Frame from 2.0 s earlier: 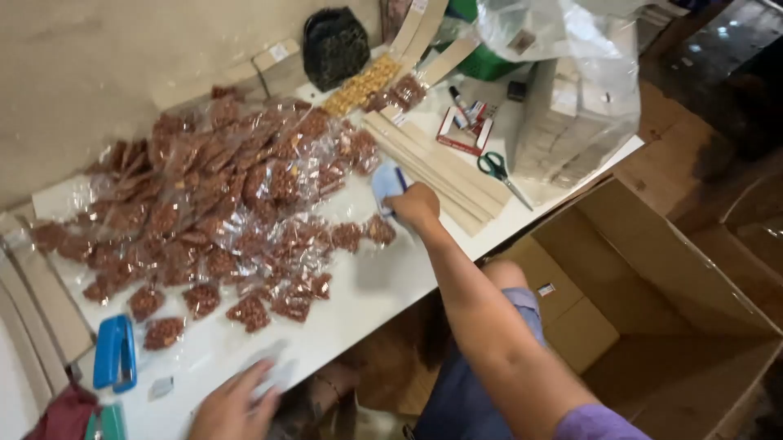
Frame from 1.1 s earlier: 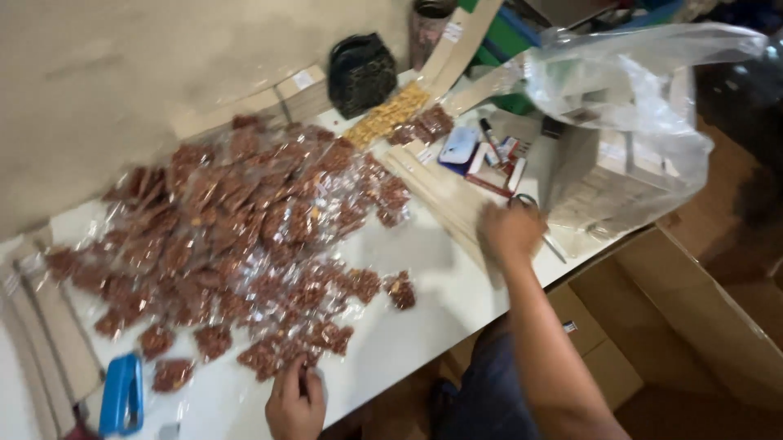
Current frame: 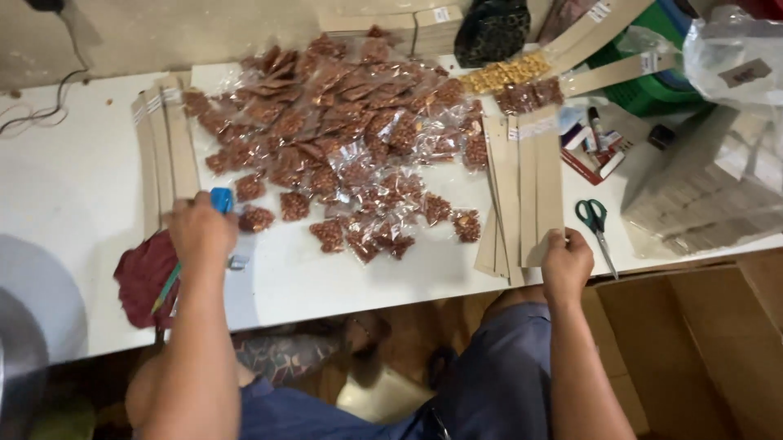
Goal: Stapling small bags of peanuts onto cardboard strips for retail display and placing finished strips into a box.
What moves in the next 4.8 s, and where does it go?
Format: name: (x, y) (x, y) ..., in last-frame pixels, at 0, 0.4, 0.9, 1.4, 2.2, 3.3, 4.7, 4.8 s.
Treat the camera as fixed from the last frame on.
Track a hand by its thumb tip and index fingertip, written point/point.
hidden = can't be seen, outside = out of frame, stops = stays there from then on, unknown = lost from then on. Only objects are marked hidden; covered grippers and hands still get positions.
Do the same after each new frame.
green stapler: (168, 286) (179, 277) (193, 266) (314, 196) (368, 234) (389, 211) (396, 216) (396, 215)
labelled cardboard strip: (547, 183) (521, 116) (442, 121) (461, 135) (438, 150) (407, 138) (466, 146) (462, 143)
small bag of peanuts: hidden hidden hidden (397, 236) (411, 252) (413, 256) hidden hidden
left hand: (231, 214)/(209, 205) (191, 210)/(181, 204) (205, 278)/(174, 268) (335, 190)/(324, 163) (399, 236)/(388, 220) (406, 177)/(407, 194) (431, 224)/(416, 204) (431, 221)/(413, 206)
right hand: (561, 232)/(559, 229) (491, 219)/(497, 218) (424, 227)/(426, 222) (437, 225)/(434, 221) (423, 227)/(426, 220) (413, 236)/(422, 222) (442, 219)/(442, 227) (449, 225)/(447, 233)

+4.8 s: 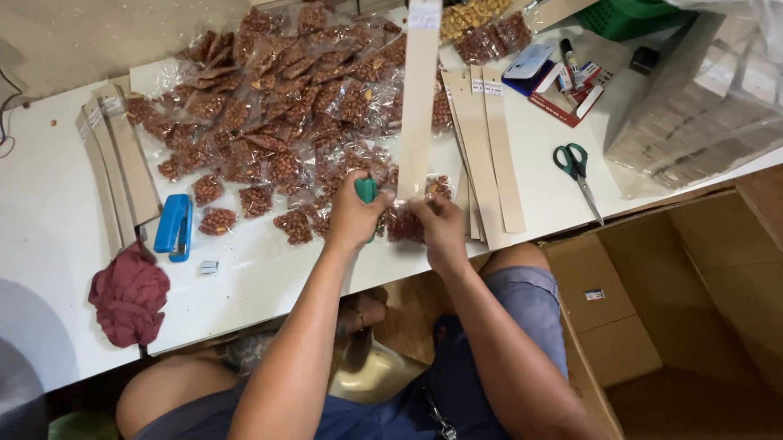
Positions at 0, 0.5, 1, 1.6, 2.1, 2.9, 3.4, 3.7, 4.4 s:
green stapler: (366, 194) (359, 185) (406, 153) (398, 183) (405, 166) (367, 176) (362, 173) (380, 166) (334, 150)
labelled cardboard strip: (417, 108) (390, 116) (454, 118) (453, 123) (426, 106) (416, 147) (414, 137) (396, 133) (416, 156)
small bag of peanuts: hidden hidden (418, 241) (424, 242) (416, 247) (406, 255) (407, 257) (406, 257) (409, 267)
small bag of peanuts: hidden hidden hidden (426, 215) (419, 220) (408, 225) hidden hidden hidden
small bag of peanuts: hidden hidden hidden hidden hidden (386, 173) (406, 211) (404, 215) (410, 221)
left hand: (393, 198)/(374, 184) (363, 157)/(362, 163) (415, 164)/(407, 152) (426, 202)/(403, 177) (417, 126)/(421, 146) (379, 178)/(385, 171) (380, 150)/(367, 159) (384, 135)/(393, 150) (344, 176)/(338, 153)
right hand: (411, 200)/(412, 208) (397, 206)/(400, 209) (430, 201)/(429, 198) (437, 190)/(434, 200) (423, 197)/(424, 194) (431, 168)/(419, 185) (420, 196)/(417, 203) (408, 192)/(406, 192) (415, 168)/(420, 177)

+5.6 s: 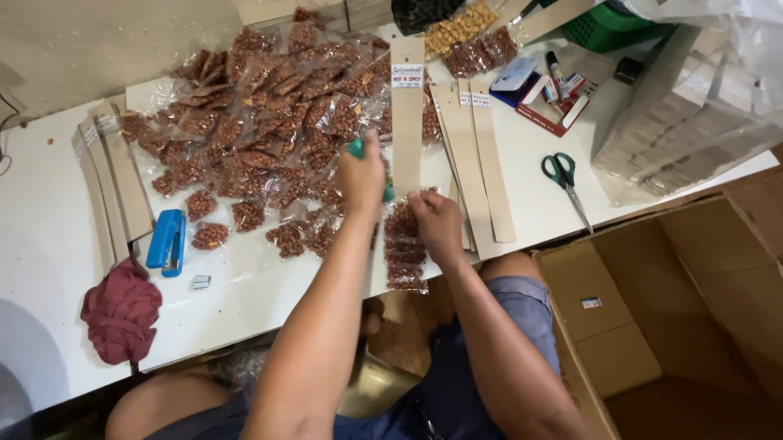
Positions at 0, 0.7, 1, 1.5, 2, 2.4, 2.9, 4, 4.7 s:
green stapler: (368, 165) (326, 153) (381, 169) (390, 160) (329, 187) (356, 159) (388, 149) (367, 157) (361, 160)
labelled cardboard strip: (406, 161) (407, 174) (417, 173) (408, 171) (414, 195) (414, 188) (418, 185) (418, 199) (430, 208)
small bag of peanuts: (406, 280) (403, 283) (405, 286) (404, 288) (401, 298) (402, 295) (408, 296) (408, 305) (406, 305)
small bag of peanuts: hidden hidden hidden hidden hidden (383, 184) (412, 207) hidden hidden
left hand: (372, 132)/(376, 147) (351, 177)/(337, 151) (402, 189)/(392, 165) (404, 124)/(412, 145) (352, 214)/(335, 195) (401, 182)/(369, 158) (403, 112)/(398, 132) (394, 149)/(375, 149) (387, 156)/(378, 154)
right hand: (412, 199)/(411, 209) (423, 177)/(408, 195) (416, 190)/(421, 206) (413, 195)/(410, 196) (427, 194)/(422, 189) (439, 165)/(415, 185) (414, 186)/(420, 204) (428, 186)/(427, 186) (439, 182)/(435, 180)

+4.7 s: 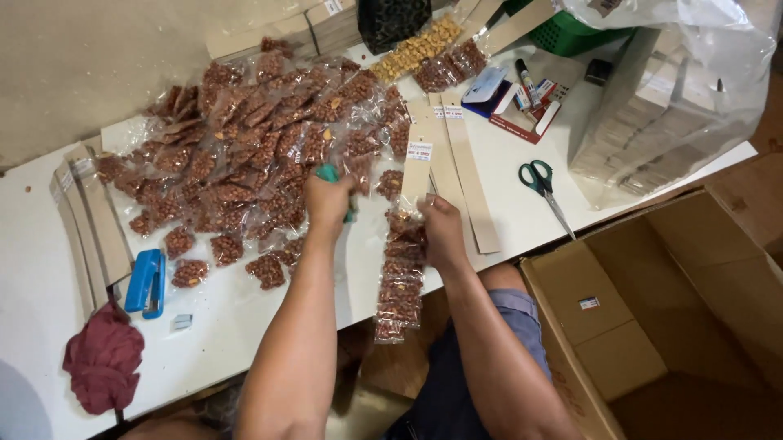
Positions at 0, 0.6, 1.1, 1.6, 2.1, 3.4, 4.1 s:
green stapler: (334, 187) (367, 191) (377, 179) (387, 165) (388, 164) (383, 146) (191, 67)
labelled cardboard strip: (407, 230) (406, 227) (413, 228) (405, 231) (406, 230) (411, 233) (352, 146)
small bag of peanuts: (390, 331) (391, 333) (395, 335) (397, 335) (398, 335) (402, 343) hidden
small bag of peanuts: (358, 172) (405, 212) (411, 217) (403, 220) (405, 220) hidden hidden
left hand: (360, 182)/(351, 180) (396, 204)/(384, 184) (409, 185)/(392, 178) (391, 123)/(400, 145) (386, 124)/(399, 148) (399, 120)/(399, 139) (296, 44)/outside
right hand: (414, 203)/(411, 200) (417, 192)/(412, 197) (421, 193)/(420, 196) (416, 202)/(415, 199) (419, 198)/(414, 200) (420, 185)/(420, 188) (491, 170)/(465, 157)

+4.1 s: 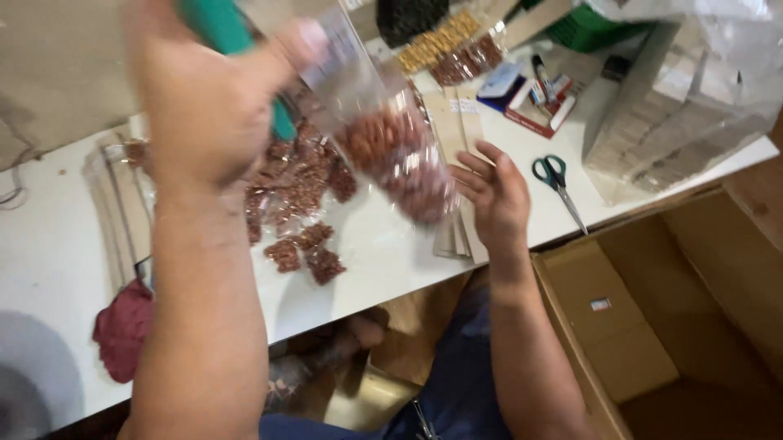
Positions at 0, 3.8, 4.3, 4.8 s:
green stapler: (232, 43) hidden hidden (336, 364)
labelled cardboard strip: (373, 122) (542, 300) (549, 301) (581, 279)
right hand: (504, 158)/(479, 146) (543, 305)/(552, 294) (554, 299)/(566, 287) (575, 239)/(581, 231)

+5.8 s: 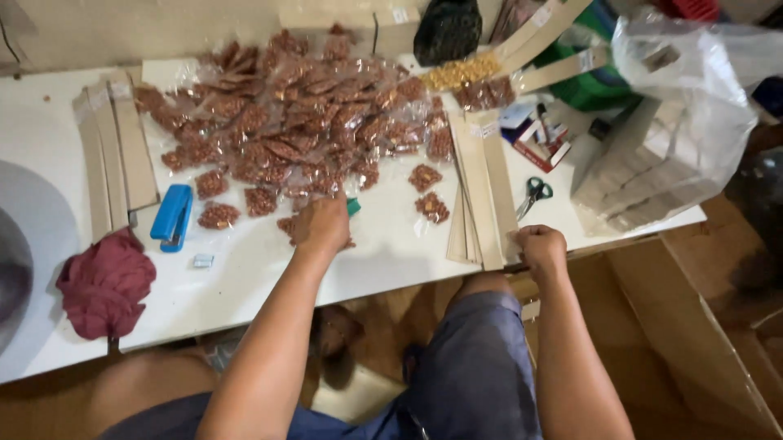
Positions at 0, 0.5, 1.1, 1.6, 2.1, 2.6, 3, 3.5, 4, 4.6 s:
green stapler: (351, 208) (349, 228) (325, 234) (325, 215) (285, 213) (305, 213) (361, 194) (376, 186) (355, 190) (333, 209)
labelled cardboard strip: (499, 189) (408, 152) (375, 149) (340, 145) (352, 170) (346, 159) (384, 146) (440, 159) (396, 152) (375, 161)
small bag of peanuts: (360, 249) (381, 254) (364, 262) (355, 265) (359, 268) (360, 280) (384, 271) (415, 259) (388, 268) (374, 281)
small bag of peanuts: hidden hidden hidden hidden (312, 232) (360, 265) (396, 252) (422, 242) hidden hidden
small bag of peanuts: hidden hidden hidden hidden hidden hidden hidden (391, 208) (389, 241) (373, 253)
left hand: (347, 212)/(346, 204) (367, 238)/(358, 229) (342, 242)/(334, 233) (333, 191)/(339, 207) (311, 233)/(303, 210) (330, 208)/(325, 209) (383, 193)/(370, 196) (395, 199)/(384, 182) (377, 196)/(364, 192) (354, 191)/(349, 206)
right hand: (515, 234)/(518, 232) (387, 228)/(385, 231) (362, 235)/(369, 216) (354, 251)/(358, 230) (373, 212)/(357, 226) (359, 239)/(359, 244) (399, 236)/(398, 232) (442, 204)/(435, 211) (399, 218)/(399, 217) (378, 227)/(377, 227)

